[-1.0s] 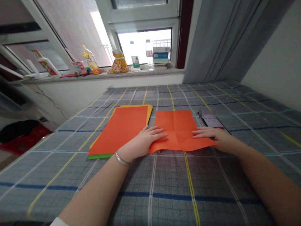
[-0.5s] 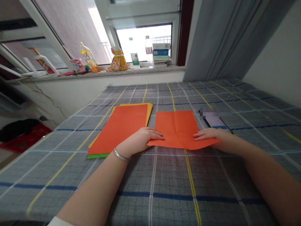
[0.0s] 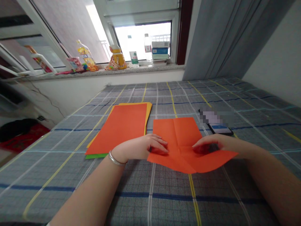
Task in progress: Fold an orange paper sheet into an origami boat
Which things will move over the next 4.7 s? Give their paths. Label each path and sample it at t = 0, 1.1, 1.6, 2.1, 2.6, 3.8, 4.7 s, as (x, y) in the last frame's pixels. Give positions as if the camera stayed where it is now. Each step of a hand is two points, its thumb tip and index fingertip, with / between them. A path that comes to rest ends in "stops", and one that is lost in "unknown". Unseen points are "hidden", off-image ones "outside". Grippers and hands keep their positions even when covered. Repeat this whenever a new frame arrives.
creased orange paper sheet: (180, 147) hidden (131, 128) (139, 125) (175, 135) (181, 138) (182, 143)
right hand: (206, 161)/(194, 152) (197, 143)/(189, 137) (194, 144)/(187, 137) (193, 141)/(185, 127) (195, 146)/(186, 145) (197, 136)/(200, 122) (197, 141)/(195, 131)

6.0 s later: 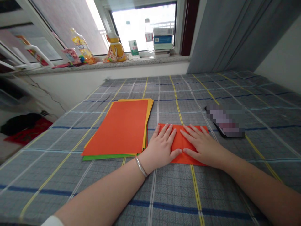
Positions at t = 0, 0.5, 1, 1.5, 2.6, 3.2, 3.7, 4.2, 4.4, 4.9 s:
creased orange paper sheet: (181, 143) (183, 136) (181, 128) (175, 125) (180, 128) (182, 128) (184, 125) (183, 126) (183, 125) (182, 127)
left hand: (183, 153)/(178, 131) (185, 160)/(185, 142) (181, 148)/(177, 149) (175, 138)/(172, 138) (182, 143)/(178, 142) (181, 142)/(176, 143) (167, 136)/(164, 138) (156, 137)/(156, 140) (173, 140)/(171, 137) (182, 142)/(177, 142)
right hand: (184, 149)/(180, 132) (186, 149)/(180, 139) (184, 147)/(187, 149) (193, 136)/(196, 140) (187, 143)/(188, 144) (188, 143)/(191, 147) (192, 137)/(195, 140) (191, 136)/(193, 139) (190, 136)/(190, 138) (192, 140)/(192, 142)

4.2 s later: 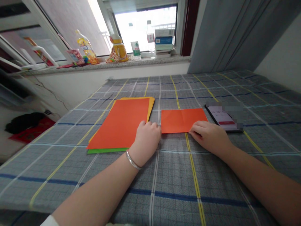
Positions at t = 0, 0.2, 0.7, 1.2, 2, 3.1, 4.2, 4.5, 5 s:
creased orange paper sheet: (183, 121) (184, 119) (182, 122) (178, 119) (179, 123) (183, 122) (180, 126) (182, 129) (182, 131)
left hand: (157, 131)/(158, 135) (174, 133)/(172, 131) (182, 136)/(177, 136) (176, 129)/(172, 132) (182, 138)/(180, 139) (163, 126)/(162, 127) (173, 137)/(174, 135) (169, 135)/(171, 136) (165, 136)/(167, 135)
right hand: (191, 131)/(193, 134) (190, 131)/(190, 132) (192, 134)/(192, 136) (208, 128)/(207, 128) (190, 138)/(190, 140) (199, 134)/(197, 135) (198, 143)/(184, 131) (208, 137)/(193, 132) (202, 136)/(197, 137)

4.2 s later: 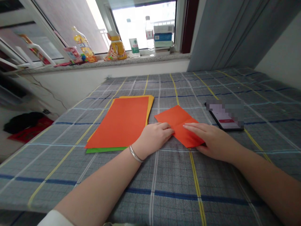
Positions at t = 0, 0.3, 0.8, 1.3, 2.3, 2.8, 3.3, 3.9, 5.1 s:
creased orange paper sheet: (179, 125) (182, 127) (182, 130) (184, 125) (184, 131) (183, 132) stops
left hand: (173, 135)/(173, 134) (168, 134)/(171, 135) (164, 135)/(166, 134) (163, 133)/(161, 134) (167, 134)/(168, 129) (171, 135)/(168, 130) (168, 132)/(169, 120) (166, 122)/(163, 112) (168, 122)/(169, 120)
right hand: (198, 141)/(184, 129) (208, 136)/(193, 130) (202, 135)/(196, 136) (202, 132)/(199, 133) (196, 131)/(193, 125) (192, 131)/(193, 121) (188, 135)/(192, 122) (193, 125)/(193, 117) (193, 123)/(190, 120)

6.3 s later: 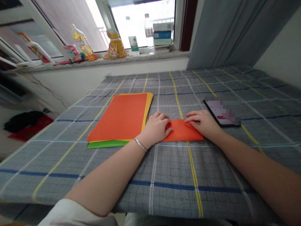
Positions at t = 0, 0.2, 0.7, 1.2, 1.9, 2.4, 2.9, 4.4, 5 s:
creased orange paper sheet: (180, 131) (179, 131) (178, 131) (177, 131) (177, 131) (181, 130) (180, 128) (175, 119) (179, 123)
left hand: (173, 129)/(170, 124) (174, 131)/(170, 125) (174, 132)/(176, 123) (173, 143)/(175, 123) (161, 142)/(171, 128) (176, 142)/(175, 140) (177, 140)/(176, 139) (170, 125)/(168, 125) (177, 131)/(174, 133)
right hand: (191, 121)/(184, 123) (188, 126)/(181, 129) (183, 133)/(180, 131) (184, 141)/(180, 131) (187, 142)/(180, 132) (188, 142)/(181, 132) (187, 139)/(182, 134) (197, 123)/(195, 119) (186, 133)/(182, 135)

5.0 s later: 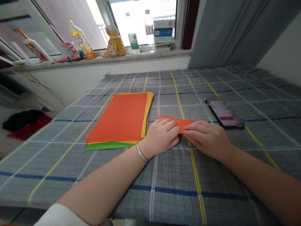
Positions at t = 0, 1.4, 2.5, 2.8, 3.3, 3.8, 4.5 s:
creased orange paper sheet: (181, 124) (181, 123) (181, 121) (181, 117) (181, 120) (184, 118) (177, 126)
left hand: (179, 133)/(175, 134) (164, 126)/(162, 126) (166, 119)/(167, 118) (161, 114)/(161, 116) (171, 126)/(170, 130) (176, 133)/(169, 133) (158, 119)/(156, 109)
right hand: (188, 135)/(184, 137) (192, 133)/(193, 134) (189, 127)/(191, 106) (194, 122)/(202, 98) (194, 124)/(188, 112) (193, 125)/(191, 118) (196, 132)/(191, 136)

